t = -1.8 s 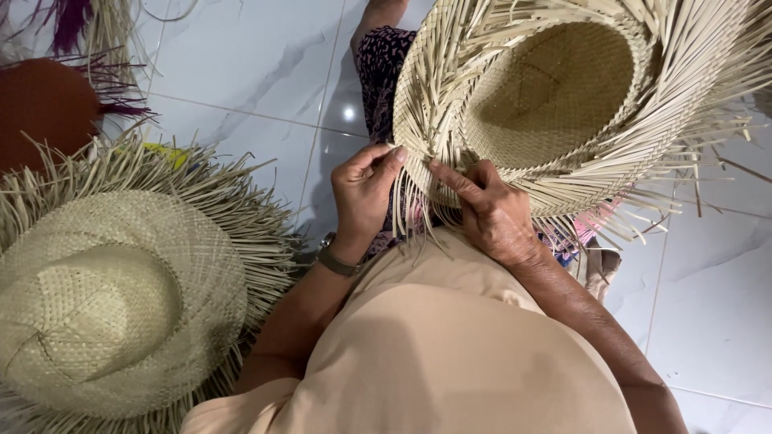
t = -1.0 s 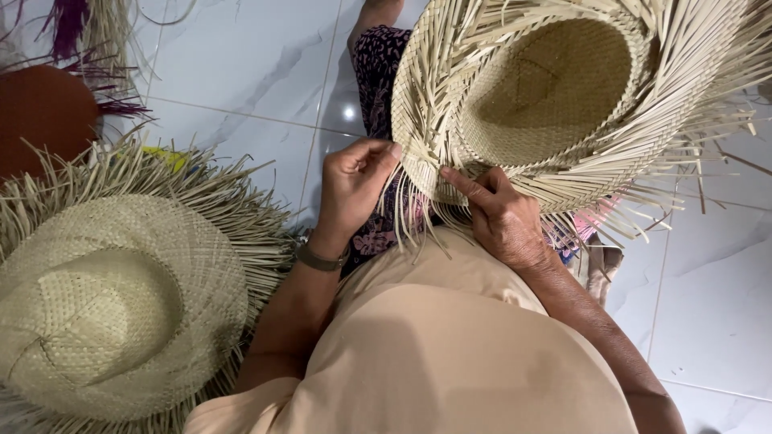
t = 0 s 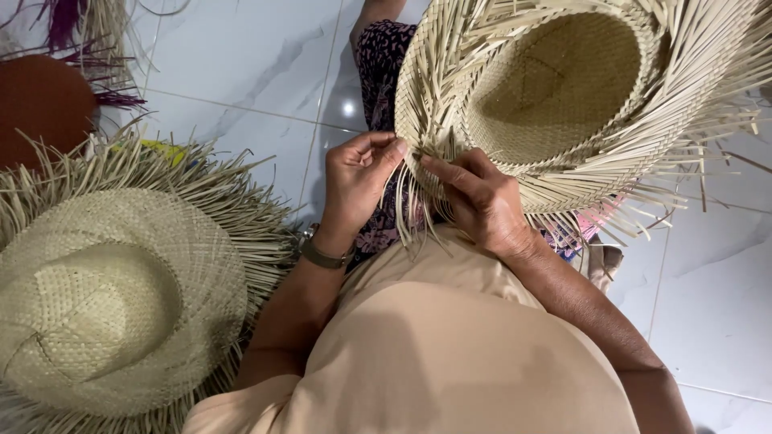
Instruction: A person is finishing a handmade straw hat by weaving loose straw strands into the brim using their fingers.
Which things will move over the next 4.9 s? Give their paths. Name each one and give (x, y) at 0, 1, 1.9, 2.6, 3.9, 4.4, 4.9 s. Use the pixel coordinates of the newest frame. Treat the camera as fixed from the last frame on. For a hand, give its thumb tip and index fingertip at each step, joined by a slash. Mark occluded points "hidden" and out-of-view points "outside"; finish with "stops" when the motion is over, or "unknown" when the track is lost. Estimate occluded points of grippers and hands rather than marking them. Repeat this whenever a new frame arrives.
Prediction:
left hand: (403, 144)/(402, 140) (401, 160)/(405, 148) (384, 186)/(386, 132) (378, 135)/(393, 132) (381, 138)/(381, 132) (389, 135)/(384, 132) (379, 146)/(382, 175)
right hand: (449, 179)/(426, 165) (454, 184)/(427, 167) (423, 154)/(413, 145) (416, 152)/(408, 143) (418, 154)/(410, 144) (417, 156)/(408, 144) (422, 163)/(409, 147)

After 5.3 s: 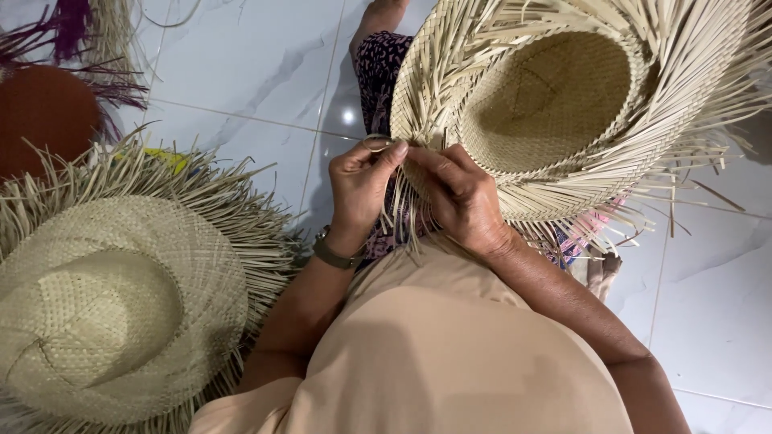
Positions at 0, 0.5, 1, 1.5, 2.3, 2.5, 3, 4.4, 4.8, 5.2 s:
left hand: (408, 143)/(406, 146) (402, 138)/(400, 140) (402, 140)/(404, 149) (405, 148)/(401, 149) (405, 148)/(401, 139) (400, 148)/(394, 139) (402, 154)/(398, 142) (359, 149)/(381, 141) (383, 146)/(394, 145) (352, 212)/(356, 217)
right hand: (424, 172)/(406, 152) (475, 195)/(446, 168) (473, 196)/(449, 170) (482, 192)/(457, 170) (443, 180)/(420, 158) (444, 178)/(419, 160) (439, 179)/(418, 162) (418, 167)/(410, 154) stops

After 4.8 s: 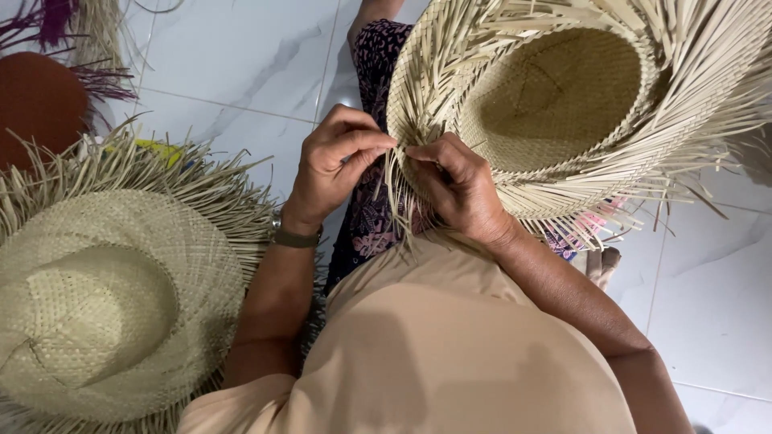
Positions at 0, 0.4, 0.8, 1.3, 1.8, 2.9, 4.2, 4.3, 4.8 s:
unfinished straw hat with loose strands folded into its brim: (550, 99) (553, 98) (552, 98) (551, 99) (549, 99) (555, 97) (541, 93) (539, 94) (529, 92)
left hand: (383, 144)/(395, 143) (353, 211)/(357, 217) (387, 157)/(395, 150) (385, 146)/(385, 143) (386, 140)/(383, 140) (405, 145)/(405, 147) (387, 145)/(392, 159) (386, 145)/(390, 160) (359, 124)/(371, 146)
right hand: (418, 165)/(411, 153) (419, 164)/(413, 152) (417, 165)/(412, 155) (417, 166)/(412, 154) (415, 164)/(410, 153) (425, 171)/(412, 148) (463, 205)/(437, 186) (482, 210)/(469, 190) (518, 184)/(522, 162)

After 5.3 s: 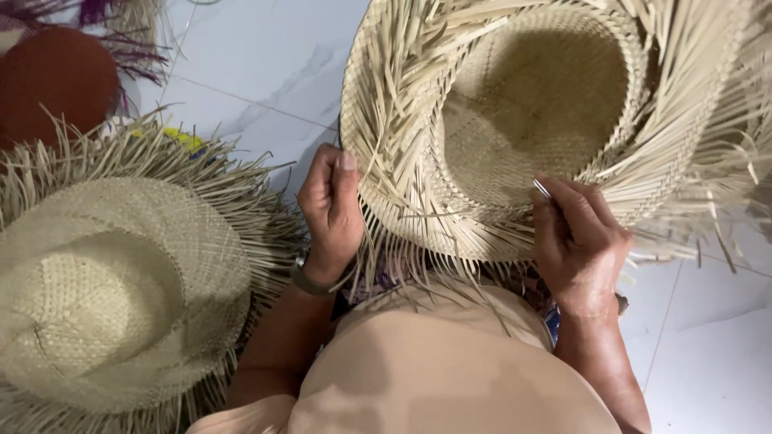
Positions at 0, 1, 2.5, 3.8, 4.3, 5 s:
unfinished straw hat with loose strands folded into its brim: (537, 106) (539, 108) (543, 106) (560, 109) (575, 115) (573, 115)
small metal weaving needle: (542, 188) (531, 203) (543, 206) hidden hidden hidden
left hand: (344, 155)/(359, 179) (412, 141)/(435, 118) (356, 143)/(359, 152) (395, 211)/(392, 167) (403, 181)/(407, 167) (406, 178)/(404, 169)
right hand: (543, 196)/(540, 183) (539, 203)/(538, 189) (548, 198)/(543, 191) (455, 233)/(435, 193) (439, 222)/(426, 195) (455, 220)/(430, 196)

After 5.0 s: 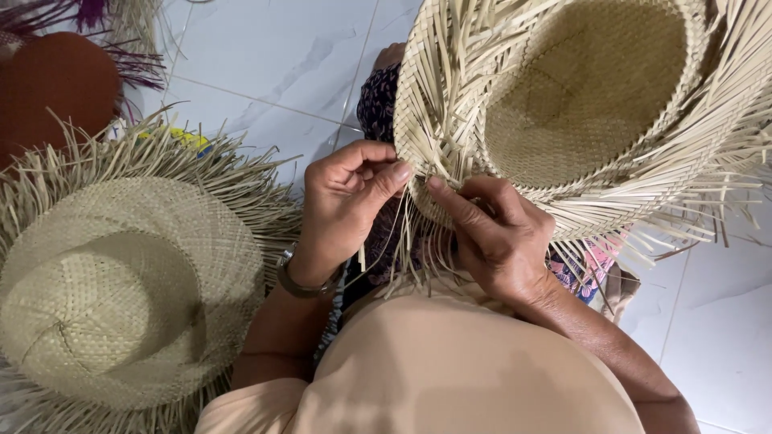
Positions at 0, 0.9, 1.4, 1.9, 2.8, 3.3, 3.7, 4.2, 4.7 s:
left hand: (406, 168)/(403, 158) (397, 185)/(403, 166) (396, 192)/(398, 158) (334, 223)/(327, 249) (384, 180)/(387, 179) (382, 175)/(387, 172) (382, 177)/(385, 171) (388, 166)/(393, 162) (389, 167)/(391, 160)
right hand: (460, 210)/(433, 187) (450, 204)/(429, 186) (441, 197)/(423, 185) (423, 192)/(422, 181) (432, 191)/(422, 182) (436, 190)/(420, 183) (434, 189)/(419, 182) (436, 187)/(421, 177) (440, 186)/(425, 175)

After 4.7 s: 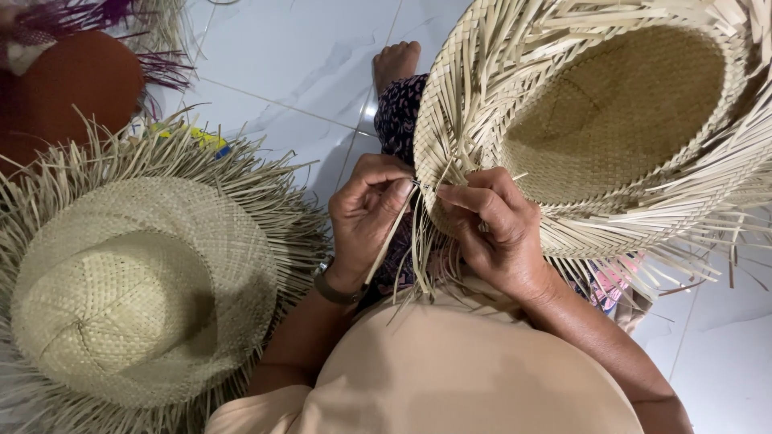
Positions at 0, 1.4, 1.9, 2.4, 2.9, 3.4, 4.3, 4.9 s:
left hand: (404, 180)/(406, 174) (418, 187)/(412, 179) (381, 183)/(383, 176) (413, 194)/(416, 202) (408, 187)/(415, 197) (407, 174)/(408, 189) (406, 206)/(410, 184) (416, 197)/(417, 184)
right hand: (456, 201)/(441, 190) (455, 211)/(436, 195) (455, 213)/(429, 191) (470, 227)/(430, 192) (473, 248)/(451, 200) (478, 242)/(449, 199) (480, 235)/(450, 221) (472, 226)/(443, 207)

